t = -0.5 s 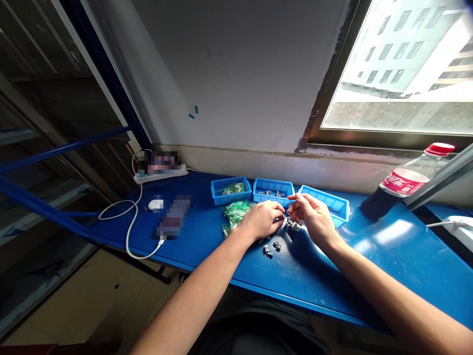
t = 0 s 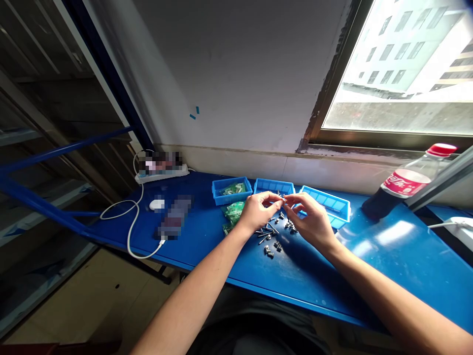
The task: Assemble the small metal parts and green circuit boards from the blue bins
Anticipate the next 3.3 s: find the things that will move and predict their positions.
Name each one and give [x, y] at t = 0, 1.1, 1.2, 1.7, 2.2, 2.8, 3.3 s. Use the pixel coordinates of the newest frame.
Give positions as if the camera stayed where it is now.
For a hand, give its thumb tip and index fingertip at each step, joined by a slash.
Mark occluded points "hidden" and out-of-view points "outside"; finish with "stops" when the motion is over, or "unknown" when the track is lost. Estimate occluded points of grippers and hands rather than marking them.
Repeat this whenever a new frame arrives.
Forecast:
left hand: [284, 203]/[285, 202] [282, 207]/[286, 205] [280, 209]/[286, 206] [277, 209]/[285, 207] [287, 207]/[287, 211] [279, 206]/[286, 202] [280, 203]/[280, 188]

